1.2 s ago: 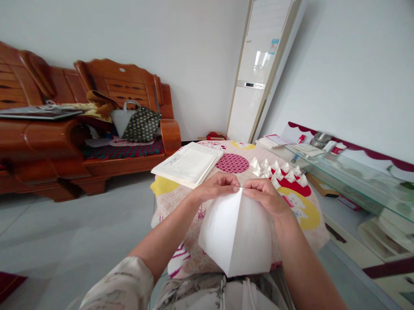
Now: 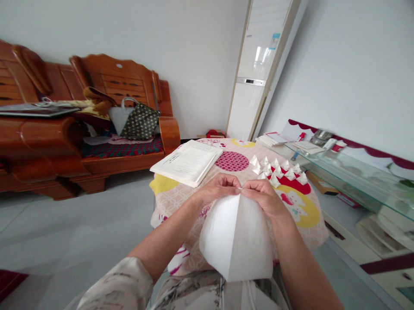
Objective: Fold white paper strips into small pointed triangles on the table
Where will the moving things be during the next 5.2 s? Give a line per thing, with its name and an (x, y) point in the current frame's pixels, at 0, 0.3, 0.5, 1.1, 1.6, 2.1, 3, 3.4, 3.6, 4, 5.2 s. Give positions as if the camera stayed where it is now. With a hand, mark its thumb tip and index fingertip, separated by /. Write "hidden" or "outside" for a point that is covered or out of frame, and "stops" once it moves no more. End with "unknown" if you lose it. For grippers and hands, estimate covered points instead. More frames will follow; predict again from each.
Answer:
white paper sheet: (238, 237) (238, 236) (236, 233) (241, 210) (242, 211) (242, 211) (243, 211) (246, 212) (248, 213) (251, 213) (256, 214)
left hand: (243, 193)/(238, 193) (244, 191)/(239, 191) (241, 195)/(234, 196) (226, 191)/(230, 183) (231, 198)/(232, 188) stops
right hand: (242, 191)/(246, 199) (243, 190)/(247, 199) (244, 191)/(247, 198) (256, 192)/(259, 195) (261, 192)/(261, 196) (261, 192)/(264, 197) (264, 201)/(266, 207) (266, 203)/(267, 207) (266, 204)/(268, 211) (268, 207)/(269, 212) (271, 209)/(272, 214)

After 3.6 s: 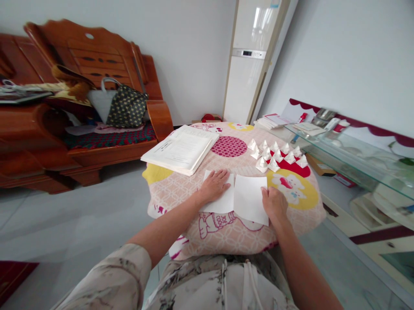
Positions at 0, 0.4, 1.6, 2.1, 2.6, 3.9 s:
white paper sheet: (246, 198) (249, 198) (254, 198) (258, 198) (257, 199) (242, 178)
white paper half-sheet: hidden hidden (220, 194) (220, 194) (218, 194) (195, 159)
left hand: (228, 184)/(229, 174) (229, 184)/(230, 174) (228, 184)/(229, 174) (222, 178)/(218, 169) (212, 179)/(214, 163) (236, 155)/(231, 156)
right hand: (264, 188)/(266, 195) (266, 191)/(267, 196) (269, 193)/(270, 198) (273, 194)/(274, 198) (272, 195)/(273, 199) (249, 183)/(249, 178)

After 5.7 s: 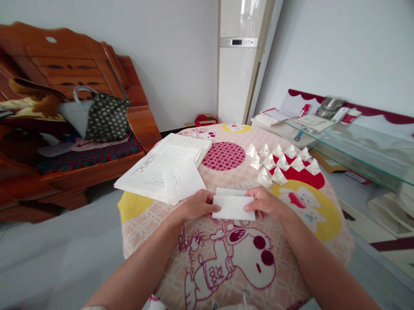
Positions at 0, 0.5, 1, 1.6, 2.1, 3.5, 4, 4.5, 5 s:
left hand: (221, 210)/(215, 213) (217, 198)/(214, 204) (216, 197)/(215, 204) (217, 195)/(214, 202) (217, 195)/(214, 202) (217, 194)/(213, 201) (216, 195)/(213, 201) (216, 194)/(219, 193) (227, 201)/(234, 202)
right hand: (244, 209)/(244, 206) (248, 198)/(252, 206) (249, 198)/(255, 208) (250, 197)/(254, 207) (249, 197)/(254, 207) (250, 196)/(254, 206) (250, 196)/(254, 206) (250, 196)/(252, 206) (250, 196)/(252, 203)

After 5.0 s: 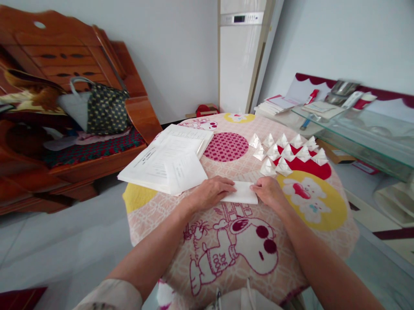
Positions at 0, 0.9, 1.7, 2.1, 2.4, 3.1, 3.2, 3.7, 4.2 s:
left hand: (229, 192)/(237, 193) (221, 200)/(238, 202) (224, 199)/(242, 201) (225, 198)/(239, 194) (225, 198)/(239, 194) (226, 198)/(238, 192) (228, 199)/(238, 190) (221, 200)/(234, 189) (217, 192)/(230, 189)
right hand: (252, 186)/(255, 193) (253, 184)/(255, 191) (237, 202)/(236, 204) (256, 206)/(257, 210) (254, 203)/(255, 207) (245, 192)/(240, 189) (243, 195)/(237, 192) (245, 196)/(238, 195) (238, 203)/(237, 202)

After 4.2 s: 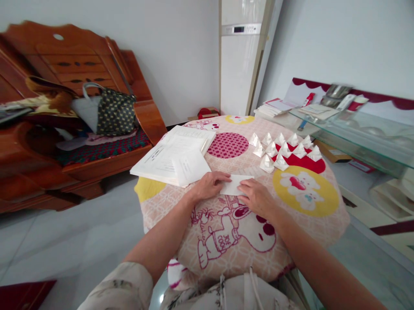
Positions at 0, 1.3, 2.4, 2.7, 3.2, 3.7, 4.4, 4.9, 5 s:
left hand: (220, 186)/(232, 182) (240, 202)/(242, 202) (229, 180)/(230, 171) (228, 181)/(229, 171) (228, 181)/(229, 171) (228, 181)/(229, 171) (231, 182)/(240, 182) (234, 186)/(244, 188) (233, 187)/(244, 188)
right hand: (239, 195)/(238, 194) (250, 197)/(243, 202) (249, 189)/(245, 186) (249, 189)/(245, 186) (249, 189)/(246, 184) (249, 189)/(246, 184) (249, 190)/(246, 183) (250, 189)/(247, 185) (250, 189)/(247, 187)

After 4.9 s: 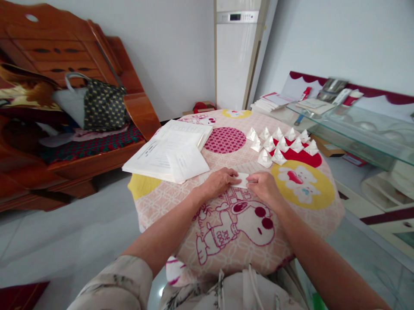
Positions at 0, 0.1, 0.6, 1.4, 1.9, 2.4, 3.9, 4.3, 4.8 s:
left hand: (232, 182)/(242, 183) (231, 182)/(242, 184) (232, 182)/(246, 183) (233, 183)/(246, 183) (232, 181)/(245, 183) (230, 182)/(242, 184) (221, 184)/(238, 182) (233, 181)/(237, 167) (232, 183)/(234, 165)
right hand: (248, 185)/(245, 181) (248, 185)/(245, 182) (249, 187)/(252, 190) (248, 186)/(248, 190) (248, 186)/(241, 190) (240, 186)/(236, 190) (250, 191)/(240, 192) (247, 187)/(242, 185) (246, 184)/(246, 170)

